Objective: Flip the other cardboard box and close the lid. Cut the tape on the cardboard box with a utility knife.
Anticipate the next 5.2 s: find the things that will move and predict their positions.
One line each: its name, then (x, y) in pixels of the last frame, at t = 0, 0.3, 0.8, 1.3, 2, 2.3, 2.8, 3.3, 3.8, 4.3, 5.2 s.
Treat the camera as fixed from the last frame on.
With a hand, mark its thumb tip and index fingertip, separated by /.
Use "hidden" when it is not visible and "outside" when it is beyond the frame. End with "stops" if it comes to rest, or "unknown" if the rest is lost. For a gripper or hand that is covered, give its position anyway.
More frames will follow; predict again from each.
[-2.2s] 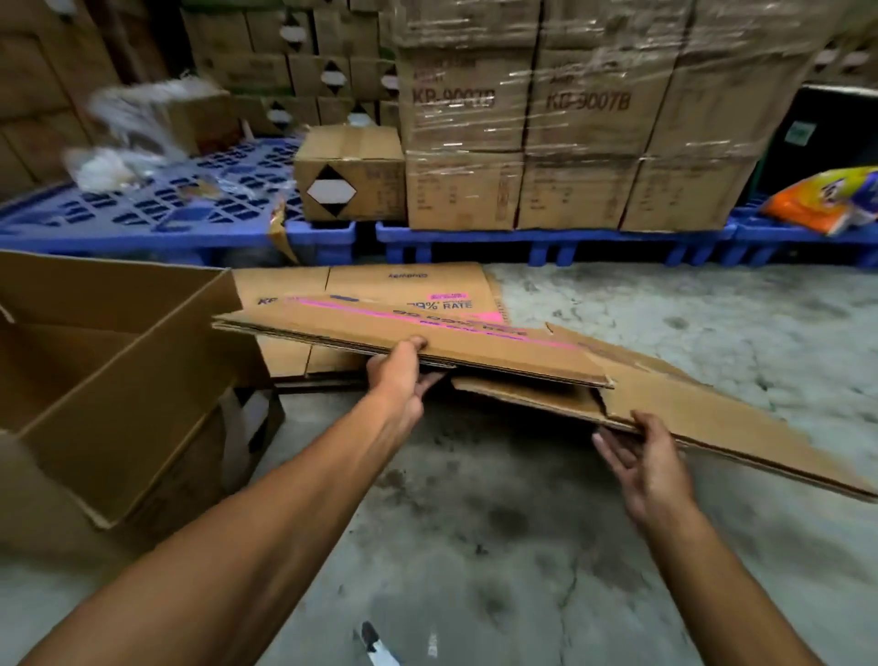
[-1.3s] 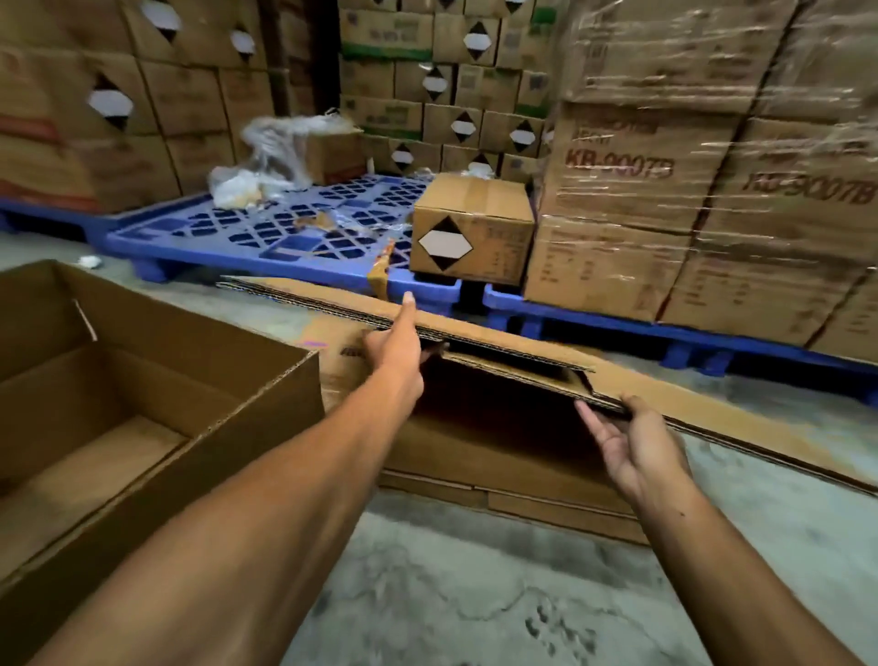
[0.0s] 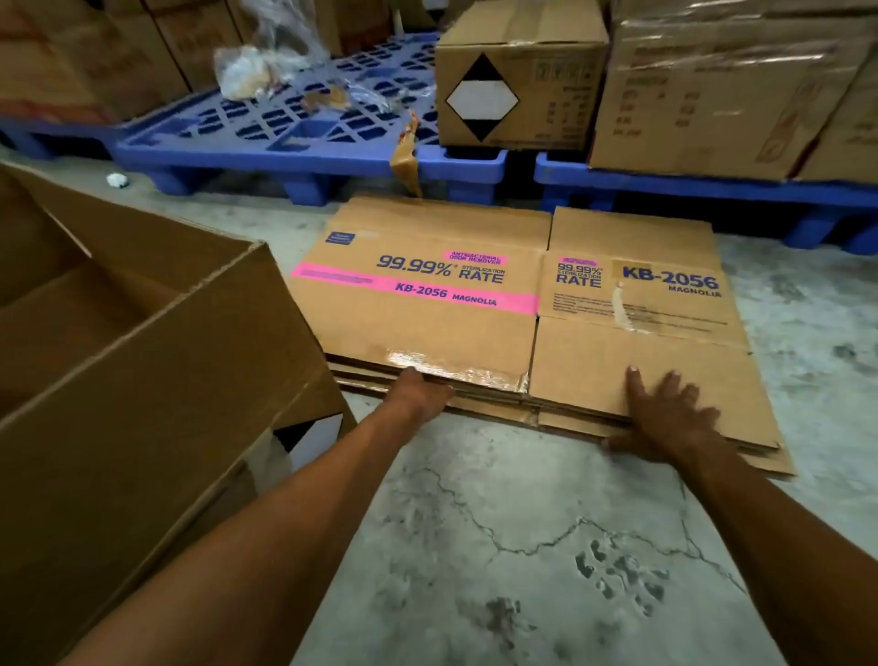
flattened cardboard box with pink stripe: (510, 299) (72, 405) stops
cardboard box with yellow stripe: (137, 384) (137, 384) (191, 405) (550, 466) (772, 287) (825, 66) (630, 387) (644, 408) (622, 376) (577, 368) (595, 374)
left hand: (453, 386)/(414, 373) (427, 316)/(424, 294) outside (106, 383)/(114, 286) outside/(9, 23) outside (241, 473)/(311, 413) (372, 287)/(325, 293) (128, 337)/(260, 358) (154, 372)/(165, 351) (476, 517)/(458, 391)
right hand: (597, 442)/(637, 366) (415, 330)/(435, 357) (69, 427)/(66, 504) unknown

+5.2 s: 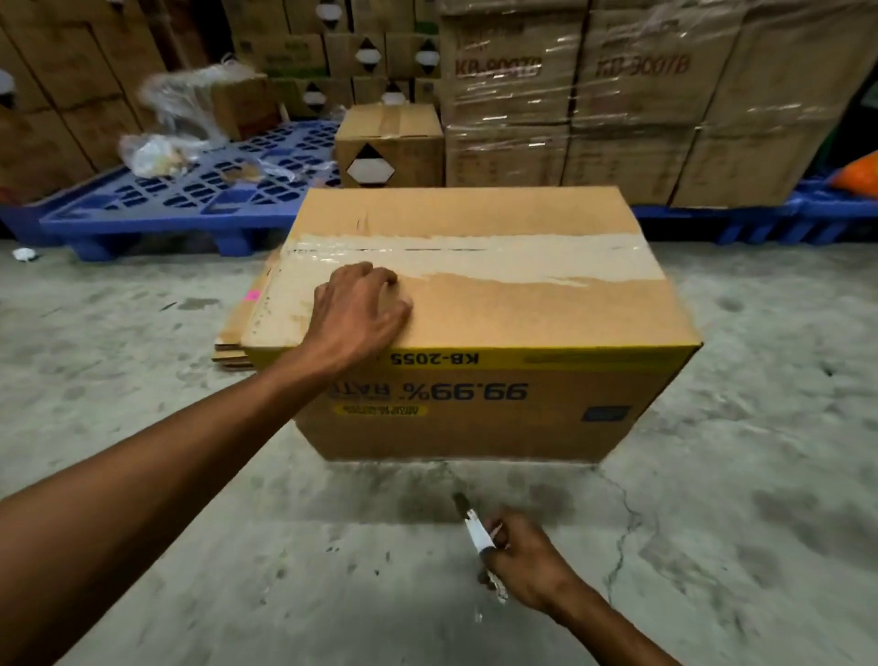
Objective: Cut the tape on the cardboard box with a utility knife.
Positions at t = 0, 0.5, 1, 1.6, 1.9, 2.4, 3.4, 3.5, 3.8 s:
cardboard box with yellow stripe: (466, 323) (465, 326) (414, 342) (440, 380) (459, 382) (474, 381) (465, 386) stops
utility knife: (480, 538) (761, 247) (711, 346) (707, 322) (690, 316) (697, 305) (697, 316) (697, 312) (719, 318)
left hand: (407, 294)/(394, 271) (485, 229)/(460, 206) (482, 225)/(447, 203) (592, 291)/(550, 262) (599, 287)/(559, 256) stops
right hand: (485, 553)/(487, 545) (724, 272)/(706, 261) (663, 369)/(646, 349) (676, 321)/(660, 341) (662, 312)/(646, 334) (654, 301)/(650, 332) (661, 314)/(650, 326) (657, 310)/(644, 319) (669, 317)/(682, 349)

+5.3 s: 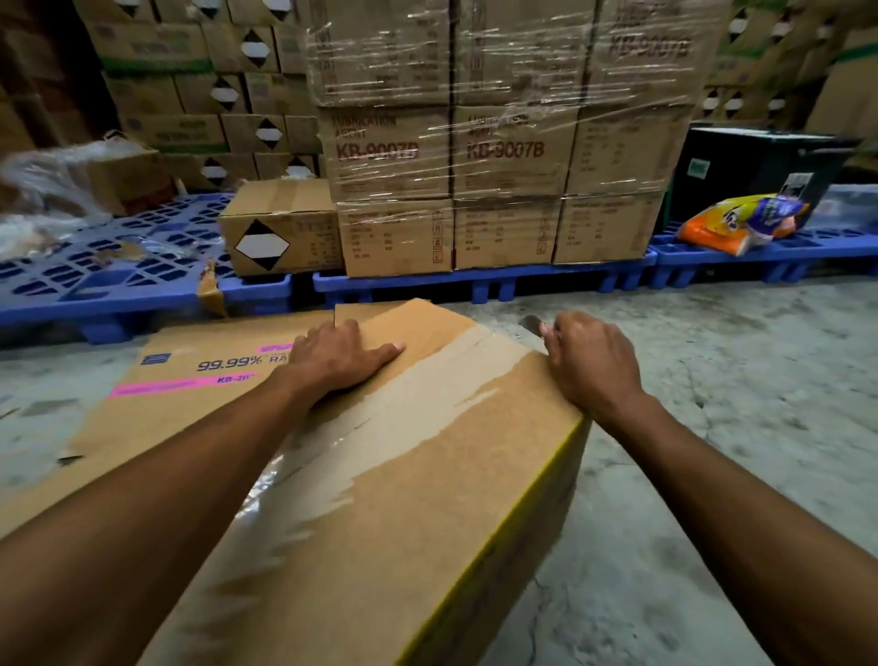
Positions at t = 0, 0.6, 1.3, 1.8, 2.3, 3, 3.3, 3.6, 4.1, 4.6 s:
cardboard box with yellow stripe: (343, 494) (364, 501) (368, 519) (370, 522) (372, 521) (369, 514) (369, 518) (371, 520) (367, 525) (361, 532)
utility knife: (539, 328) (513, 339) (497, 320) (481, 326) (495, 305) (492, 328) (477, 329) (484, 330) (475, 342) (471, 339)
left hand: (402, 341)/(355, 336) (388, 364)/(318, 349) (385, 365)/(318, 346) (385, 365)/(321, 347) (386, 366)/(320, 344) (384, 365)/(320, 347) (385, 365)/(319, 344) (387, 367)/(323, 346) (387, 366)/(321, 346) (372, 360)/(322, 343)
right hand: (546, 322)/(559, 332) (507, 331)/(509, 347) (490, 326)/(483, 333) (479, 326)/(475, 335) (494, 318)/(494, 315) (488, 336)/(486, 336) (481, 340)/(476, 344) (482, 348)/(480, 351) (477, 352)/(471, 353) (471, 356)/(466, 367)

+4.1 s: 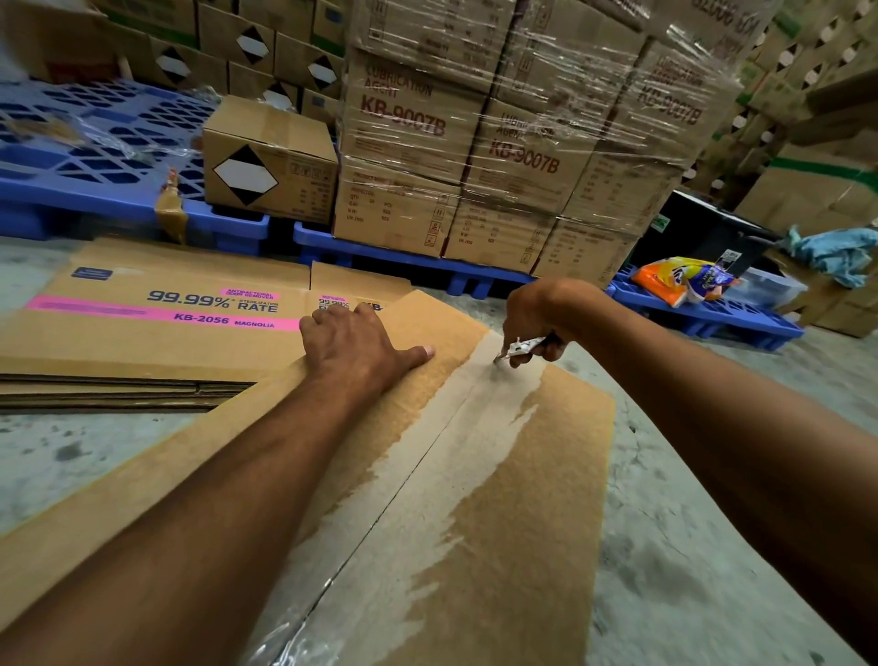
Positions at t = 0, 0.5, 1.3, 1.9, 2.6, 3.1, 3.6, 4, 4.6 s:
cardboard box with yellow stripe: (384, 505) (378, 511) (373, 529) (361, 544) (413, 561) (432, 545) (433, 539) (429, 520) (440, 479)
utility knife: (524, 347) (523, 345) (511, 363) (499, 363) (487, 405) (543, 376) (552, 355) (541, 345) (543, 345)
left hand: (431, 351)/(354, 313) (419, 342)/(356, 311) (415, 343)/(352, 324) (407, 360)/(338, 339) (428, 379)/(353, 337) (439, 378)/(386, 338) (474, 424)/(413, 341) (475, 418)/(415, 337) (496, 338)/(487, 330)
right hand: (519, 356)/(522, 358) (516, 359)/(516, 370) (503, 369)/(504, 383) (491, 384)/(495, 400) (479, 426)/(488, 448) (496, 403)/(518, 423) (571, 319)/(566, 325) (569, 321)/(563, 319) (569, 319)/(566, 306)

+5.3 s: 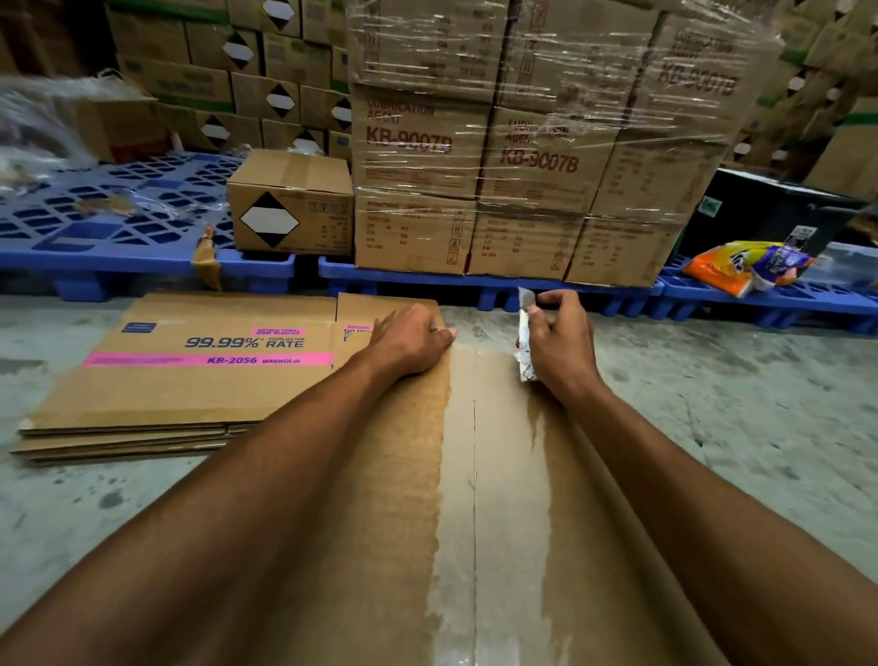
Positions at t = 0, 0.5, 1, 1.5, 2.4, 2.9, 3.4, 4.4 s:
cardboard box with yellow stripe: (473, 508) (468, 514) (476, 518) (477, 523) (474, 521) (469, 520) (456, 514) (397, 503)
utility knife: (525, 336) (489, 364) (478, 360) (472, 355) (483, 352) (479, 369) (516, 364) (465, 332)
left hand: (454, 325)/(435, 340) (423, 320)/(405, 337) (423, 317)/(404, 331) (422, 319)/(404, 335) (415, 318)/(403, 336) (416, 315)/(403, 333) (422, 314)/(403, 338) (308, 293)/(288, 301)
right hand: (532, 305)/(532, 301) (472, 340)/(482, 348) (461, 340)/(469, 342) (457, 343)/(457, 339) (476, 333)/(475, 345) (457, 348)/(458, 359) (497, 337)/(511, 356) (459, 295)/(453, 309)

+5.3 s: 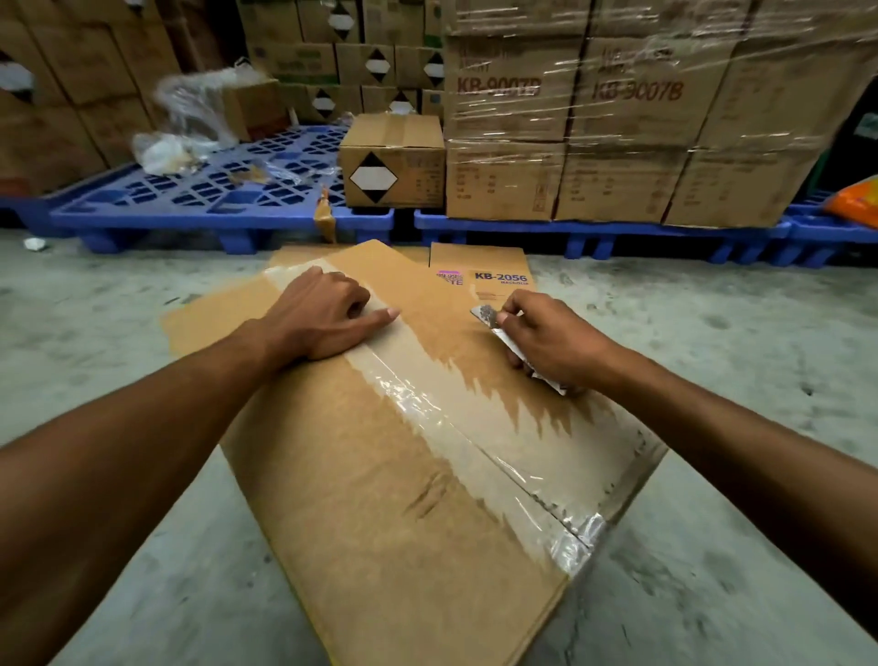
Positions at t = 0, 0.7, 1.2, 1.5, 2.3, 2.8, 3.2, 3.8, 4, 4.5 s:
cardboard box with yellow stripe: (418, 426) (226, 452) (242, 450) (239, 445) (249, 436) (256, 431) stops
utility knife: (513, 346) (366, 331) (354, 343) (372, 347) (445, 339) (479, 319) (462, 337) (465, 341) (467, 345) (461, 356)
left hand: (400, 310)/(348, 324) (246, 303)/(207, 320) (337, 292)/(321, 268) (337, 293)/(322, 269) (400, 301)/(384, 271) (421, 292)/(396, 270) stops
right hand: (498, 309)/(499, 327) (367, 321)/(362, 324) (345, 335)/(351, 338) (367, 337)/(363, 341) (439, 328)/(437, 330) (477, 308)/(481, 331) (455, 322)/(461, 348) (456, 334)/(466, 355) (455, 337)/(476, 359) (456, 350)/(472, 375)

